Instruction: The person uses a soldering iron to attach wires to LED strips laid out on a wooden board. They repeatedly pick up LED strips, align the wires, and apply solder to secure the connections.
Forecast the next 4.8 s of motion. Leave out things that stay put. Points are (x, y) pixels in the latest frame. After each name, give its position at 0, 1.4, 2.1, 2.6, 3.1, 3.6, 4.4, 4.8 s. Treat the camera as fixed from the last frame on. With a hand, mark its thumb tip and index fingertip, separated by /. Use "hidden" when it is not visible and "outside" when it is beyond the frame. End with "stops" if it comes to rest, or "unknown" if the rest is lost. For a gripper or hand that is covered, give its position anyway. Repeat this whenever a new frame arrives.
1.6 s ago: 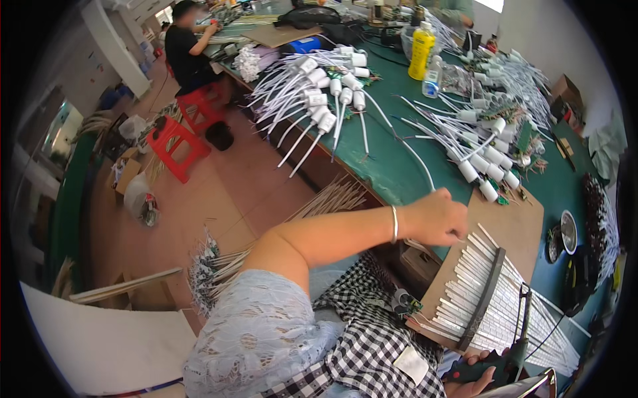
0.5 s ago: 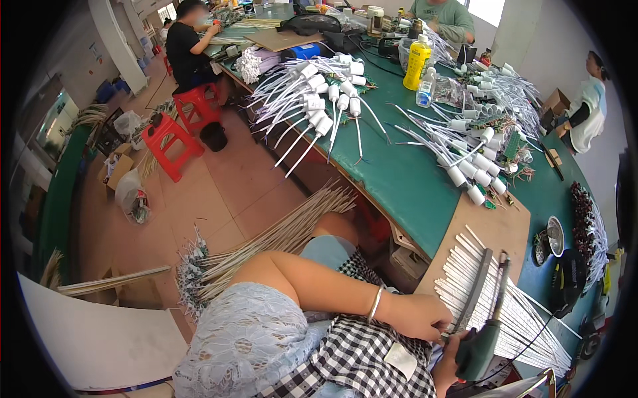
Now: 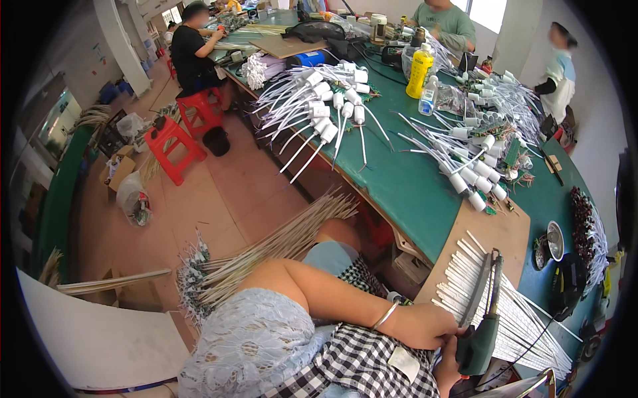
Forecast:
green soldering gun: (482, 336) (483, 342) (485, 343) (461, 380) (445, 392) (442, 392) (463, 341) (465, 339)
left hand: (440, 344)/(445, 339) (438, 343)/(440, 338) (440, 343)/(442, 335) (414, 306)/(415, 304) (412, 313)/(413, 312) (412, 310)/(416, 308) (411, 314)/(416, 312) (411, 314)/(418, 314)
right hand: (450, 339)/(458, 331) (445, 344)/(470, 332) (441, 346)/(451, 334) (429, 373)/(442, 363) (428, 390)/(429, 382) (427, 394)/(438, 374) (445, 347)/(471, 318) (447, 346)/(470, 317)

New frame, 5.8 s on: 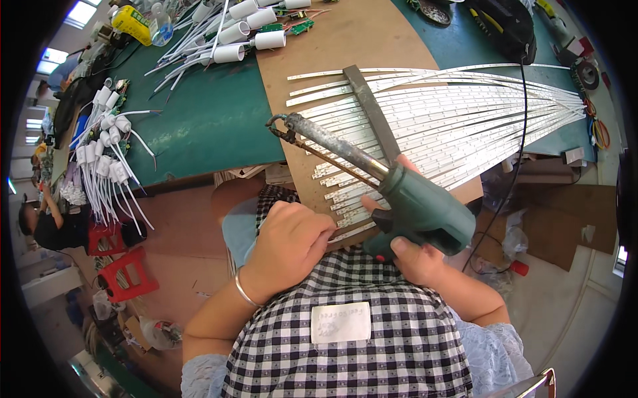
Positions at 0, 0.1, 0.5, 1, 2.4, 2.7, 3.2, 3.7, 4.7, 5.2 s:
green soldering gun: (415, 201) (416, 201) (420, 213) (413, 219) (472, 247) (450, 274) (441, 271) (440, 269) (436, 272) (459, 262)
right hand: (390, 244)/(403, 161) (389, 244)/(403, 162) (390, 251)/(410, 168) (389, 261)/(400, 171) (438, 271)/(434, 234) (435, 289)/(432, 261) (426, 289)/(430, 257) (424, 290)/(427, 256) (424, 291)/(427, 261) (439, 281)/(432, 251)

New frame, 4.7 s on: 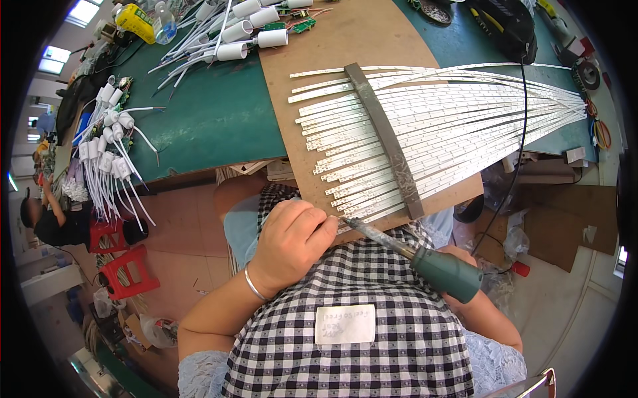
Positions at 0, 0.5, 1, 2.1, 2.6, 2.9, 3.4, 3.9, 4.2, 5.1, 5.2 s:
green soldering gun: (437, 270) (460, 259) (414, 196) (408, 195) (410, 193) (410, 194) (451, 274) (442, 272) (462, 268) (489, 225) (489, 223)
left hand: (327, 232)/(333, 221) (328, 232)/(332, 221) (325, 234)/(330, 222) (309, 237)/(320, 228) (327, 224)/(330, 217) (327, 223)/(331, 216) (328, 224)/(333, 219) (327, 224)/(334, 218) (328, 225)/(333, 217) (268, 94)/(257, 81) (233, 38)/(222, 35)
right hand: (424, 289)/(428, 259) (440, 278)/(433, 249) (402, 235)/(391, 161) (394, 234)/(387, 163) (395, 233)/(383, 170) (399, 231)/(386, 169) (442, 281)/(434, 250) (427, 294)/(435, 254) (441, 277)/(440, 249) (472, 246)/(458, 211) (474, 245)/(460, 211)

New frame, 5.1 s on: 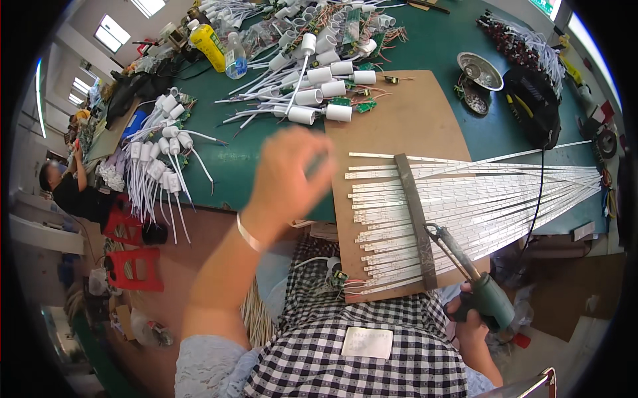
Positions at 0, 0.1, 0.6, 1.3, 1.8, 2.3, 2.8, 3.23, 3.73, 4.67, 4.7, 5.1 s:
green soldering gun: (488, 297) (489, 295) (491, 294) (487, 298) (479, 304) (474, 327) (462, 330) (457, 330) (446, 330) (436, 263) stops
white LED driver with cable: (309, 43) (309, 43) (292, 95) (266, 192) (259, 193) (333, 240) stops
left hand: (327, 167)/(320, 153) (301, 102)/(290, 95) (236, 137)/(235, 134) (310, 209)/(310, 189) (314, 199)/(314, 195) (346, 283)/(357, 278) (356, 285)/(364, 279) (358, 286)/(364, 281) (356, 285)/(364, 279) stops
right hand: (471, 313)/(465, 283) (473, 313)/(466, 284) (473, 311)/(465, 282) (471, 316)/(463, 284) (461, 321)/(452, 289) (454, 336)/(447, 322) (443, 342)/(442, 326) (438, 339)/(442, 320) (435, 339)/(435, 327) (420, 295)/(416, 248) stops

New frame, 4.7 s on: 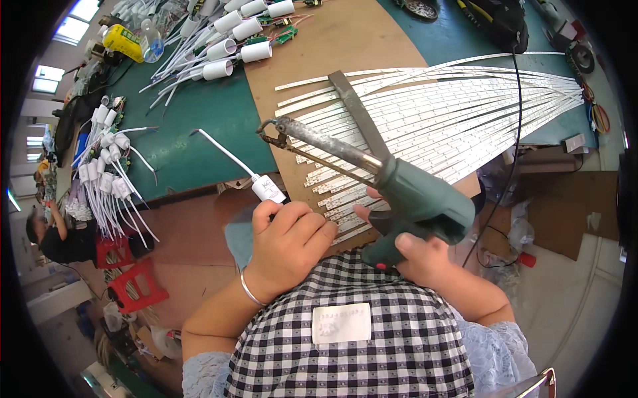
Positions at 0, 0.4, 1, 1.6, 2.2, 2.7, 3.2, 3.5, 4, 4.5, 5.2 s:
green soldering gun: (413, 193) (413, 191) (412, 190) (440, 203) (466, 216) (451, 271) (450, 272) (465, 266) (464, 265) (458, 269) (449, 269)

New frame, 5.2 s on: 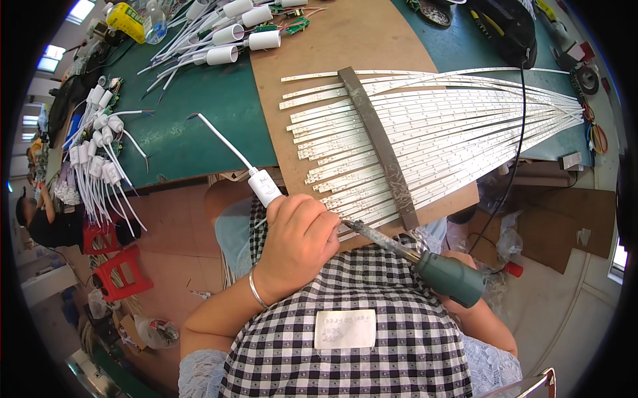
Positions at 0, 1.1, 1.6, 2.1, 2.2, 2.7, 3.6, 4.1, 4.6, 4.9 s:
green soldering gun: (443, 275) (462, 262) (464, 251) (487, 234) (490, 233) (489, 229) (487, 233) (463, 266) (441, 274) (440, 269)
white LED driver with cable: (264, 187) (267, 182) (250, 215) (277, 210) (277, 210) (277, 210) (277, 210) hidden hidden hidden
white LED driver with cable: (264, 40) (264, 40) (264, 40) (264, 40) (264, 40) (233, 102) (207, 113) (254, 187) (256, 190) (253, 193)
left hand: (327, 229)/(334, 224) (266, 214)/(284, 201) (260, 234)/(273, 223) (252, 175)/(255, 151) (264, 92)/(265, 68) (227, 114)/(241, 85) (279, 95)/(277, 93) (310, 225)/(317, 217) (309, 231)/(316, 223) (312, 226)/(315, 218)
right hand: (431, 287)/(431, 270) (442, 277)/(435, 258) (448, 274)/(432, 244) (470, 260)/(454, 224) (474, 259)/(460, 218) (474, 252)/(458, 218) (475, 257)/(455, 220) (445, 284)/(435, 265) (425, 294)/(428, 255) (421, 288)/(425, 253)

